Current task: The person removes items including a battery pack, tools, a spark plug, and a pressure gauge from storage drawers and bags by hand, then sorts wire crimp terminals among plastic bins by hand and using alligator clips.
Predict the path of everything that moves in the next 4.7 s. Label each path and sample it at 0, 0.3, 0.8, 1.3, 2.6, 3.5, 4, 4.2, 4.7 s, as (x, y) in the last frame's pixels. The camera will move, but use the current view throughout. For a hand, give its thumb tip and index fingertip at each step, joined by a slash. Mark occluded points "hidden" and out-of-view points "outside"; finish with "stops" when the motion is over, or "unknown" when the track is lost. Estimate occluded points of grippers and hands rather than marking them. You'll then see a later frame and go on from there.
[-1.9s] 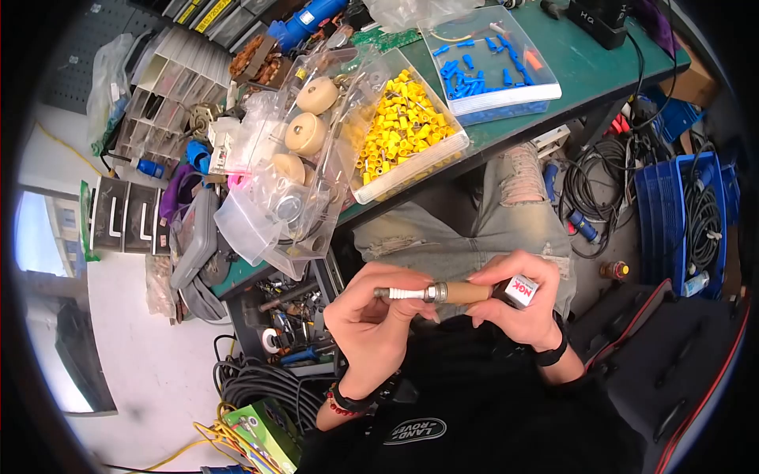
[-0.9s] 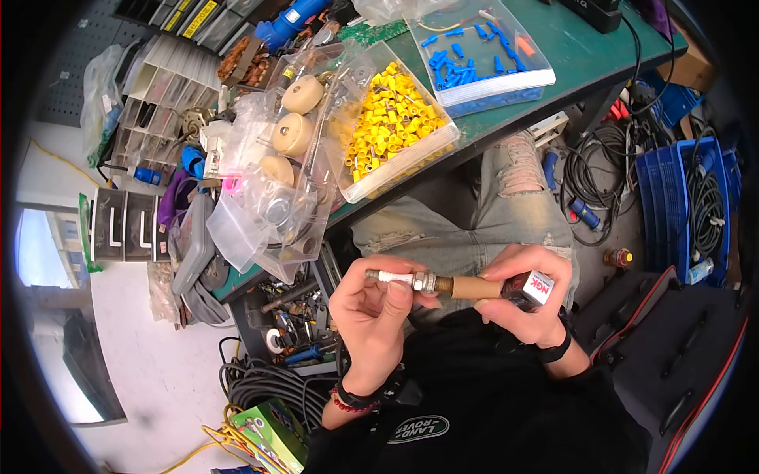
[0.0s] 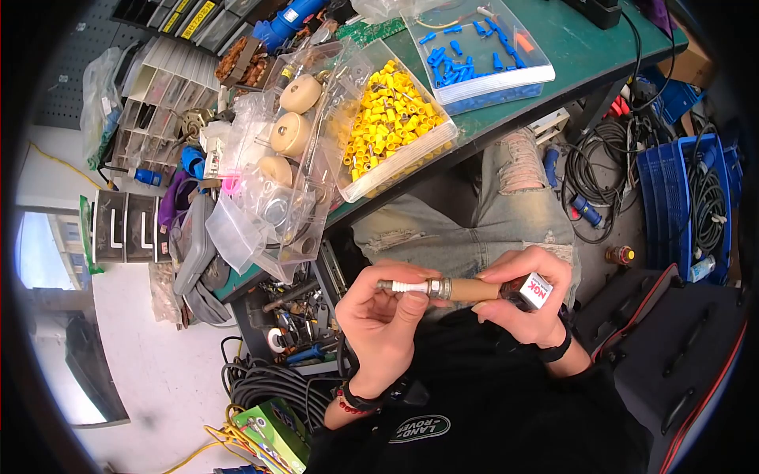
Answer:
spark plug: (427, 287) (427, 288) (426, 289) (429, 301) (461, 328) (483, 326) (480, 314) hidden hidden
brown cardboard sleeve: (474, 290) (473, 289) (473, 287) (475, 294) (494, 295) (504, 299) hidden hidden hidden
NGK spark plug box: (529, 292) (525, 289) (521, 285) (524, 282) (528, 256) (518, 256) (512, 263) (495, 279) (501, 267)
left hand: (418, 294)/(415, 274) (424, 295)/(417, 271) (444, 306)/(429, 265) (459, 313)/(449, 278) (464, 303)/(475, 296) (482, 304)/(494, 286) (509, 340)/(488, 265) (518, 337)/(463, 237) (475, 310)/(483, 265)
right hand: (470, 309)/(484, 277) (467, 307)/(481, 276) (468, 304)/(478, 275) (477, 311)/(482, 279) (566, 203)/(541, 222) (552, 204)/(530, 221) (539, 208)/(517, 227) (521, 218)/(501, 238) (505, 218)/(486, 235)

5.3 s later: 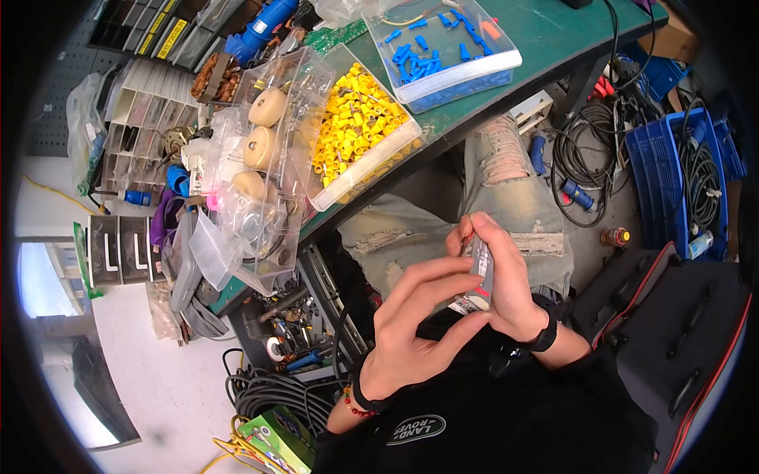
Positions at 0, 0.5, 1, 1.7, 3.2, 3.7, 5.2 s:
NGK spark plug box: (479, 271) (482, 265) (482, 264) (485, 263) (458, 270) (463, 274) (465, 287)
left hand: (478, 315)/(472, 279) (474, 314)/(463, 292) (461, 303)/(446, 278) (462, 304)/(451, 275) (392, 282)/(389, 253) (395, 286)/(399, 251) (394, 292)/(406, 247)
right hand: (483, 218)/(466, 234) (495, 211)/(476, 229) (507, 210)/(490, 223) (517, 212)/(497, 223) (441, 292)/(452, 251) (445, 294)/(455, 258) (445, 303)/(462, 267)

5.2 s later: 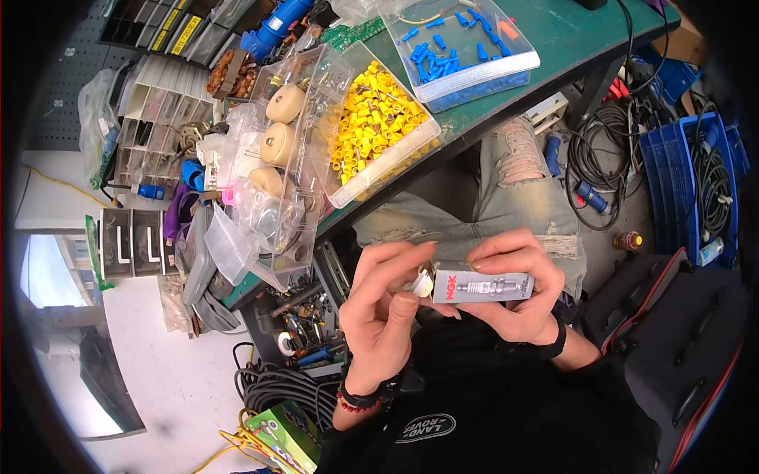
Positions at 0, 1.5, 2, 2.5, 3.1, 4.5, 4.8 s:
NGK spark plug box: (480, 287) (478, 295) (464, 298) (473, 290) (470, 285) (302, 143) (302, 143)
clear zip bag: (245, 232) (245, 232) (245, 232) (245, 232) (245, 232) (245, 232) (163, 200)
small round pressure gauge: (268, 220) (268, 220) (268, 220) (268, 220) (268, 220) (268, 220) (195, 206)
left hand: (411, 290)/(423, 245) (425, 291)/(427, 250) (411, 284)/(415, 245) (446, 289)/(436, 246) (437, 314)/(419, 268) (225, 277)/(210, 238) (122, 219)/(133, 227)
right hand: (460, 302)/(478, 266) (460, 310)/(475, 274) (446, 312)/(465, 288) (452, 304)/(475, 277) (472, 320)/(473, 269) (495, 259)/(469, 246) (500, 256)/(474, 243)

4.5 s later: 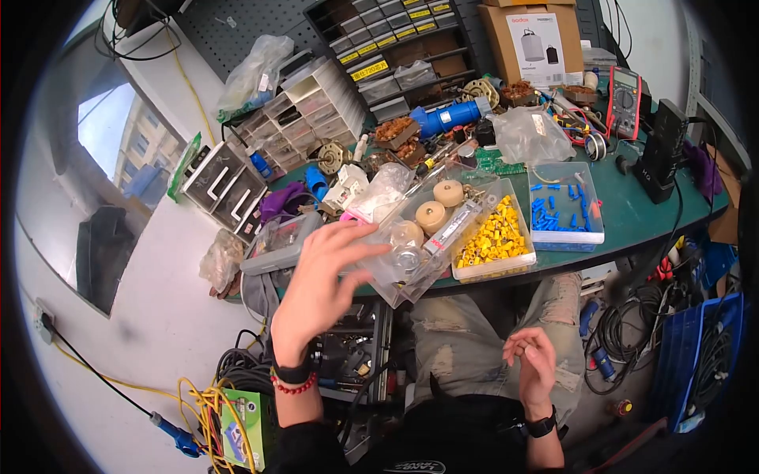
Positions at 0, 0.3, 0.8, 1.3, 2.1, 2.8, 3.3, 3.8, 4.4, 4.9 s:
clear zip bag: (385, 250) (347, 194) (430, 276) (451, 291) (492, 354) (473, 312) (471, 323) (456, 320) (456, 328) (471, 313)
small round pressure gauge: (407, 260) (370, 216) (458, 323) (489, 320) (499, 363) (483, 341) (477, 344) (477, 346) (485, 342) (521, 326)
left hand: (363, 274)/(379, 245) (324, 182)/(319, 193) (402, 262)/(415, 269) (458, 323)/(403, 240) (512, 386)/(496, 337) (499, 340)/(472, 295) (478, 340)/(466, 320) (478, 335)/(461, 321) (485, 346)/(473, 328) (451, 329)/(449, 344)
right hand: (532, 348)/(516, 338) (535, 348)/(520, 338) (490, 379)/(495, 288) (524, 302)/(513, 277) (562, 309)/(556, 309) (599, 299)/(550, 288) (601, 320)/(554, 298) (543, 348)/(550, 320) (551, 339)/(551, 308) (551, 310)/(556, 286)

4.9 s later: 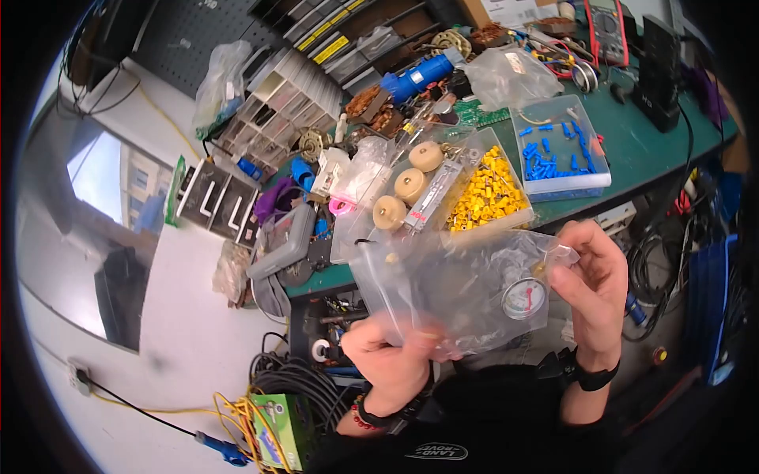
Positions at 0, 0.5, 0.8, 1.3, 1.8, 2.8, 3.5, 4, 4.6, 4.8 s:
clear zip bag: (460, 292) (442, 274) (442, 276) (464, 286) (467, 335) (463, 302) (480, 330) (497, 341) (494, 330) (499, 323)
small round pressure gauge: (523, 299) (504, 289) (493, 290) (497, 297) (487, 317) hidden hidden hidden hidden hidden
left hand: (427, 320)/(433, 333) (379, 290)/(400, 300) (371, 287)/(378, 279) (396, 311)/(396, 304) (432, 384)/(437, 385) (474, 325)/(494, 333) (473, 331)/(490, 345) (483, 334)/(493, 349) (487, 333)/(496, 341) (510, 336)/(510, 340)
right hand: (550, 281)/(554, 251) (539, 270)/(514, 243) (524, 275)/(519, 259) (528, 287)/(534, 250) (510, 290)/(498, 261) (490, 333)/(481, 308) (489, 363)/(484, 312) (495, 366)/(497, 316) (501, 355)/(500, 315) (517, 349)/(516, 321)

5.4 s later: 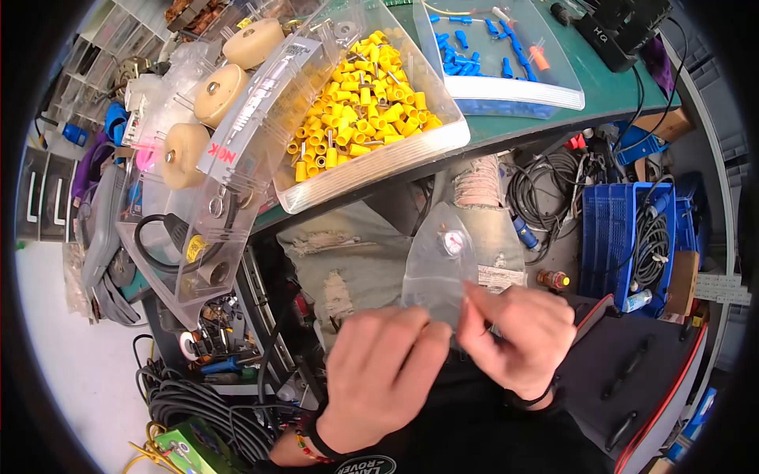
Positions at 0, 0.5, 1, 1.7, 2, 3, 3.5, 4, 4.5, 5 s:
clear zip bag: (439, 270) (417, 273) (446, 311) (474, 309) (462, 311) (471, 312) (475, 303) (466, 285) (569, 330) (519, 382)
small round pressure gauge: (452, 242) (431, 256) (498, 309) (521, 305) (495, 305) (497, 309) (504, 307) (465, 289) (442, 301) (503, 330)
left hand: (421, 329)/(423, 336) (417, 309)/(389, 255) (412, 322)/(413, 306) (455, 347)/(460, 312) (469, 336)/(461, 306) (468, 330)/(482, 300) (471, 329)/(463, 302) (464, 307)/(453, 264) (438, 325)/(431, 277) (484, 342)/(510, 336)
right hand: (468, 301)/(476, 287) (426, 346)/(427, 319) (513, 273)/(489, 280) (541, 275)/(538, 263) (508, 273)/(506, 258) (514, 274)/(509, 265) (525, 288)/(532, 272) (509, 293)/(508, 280) (619, 265)/(594, 284) (503, 362)/(506, 315)

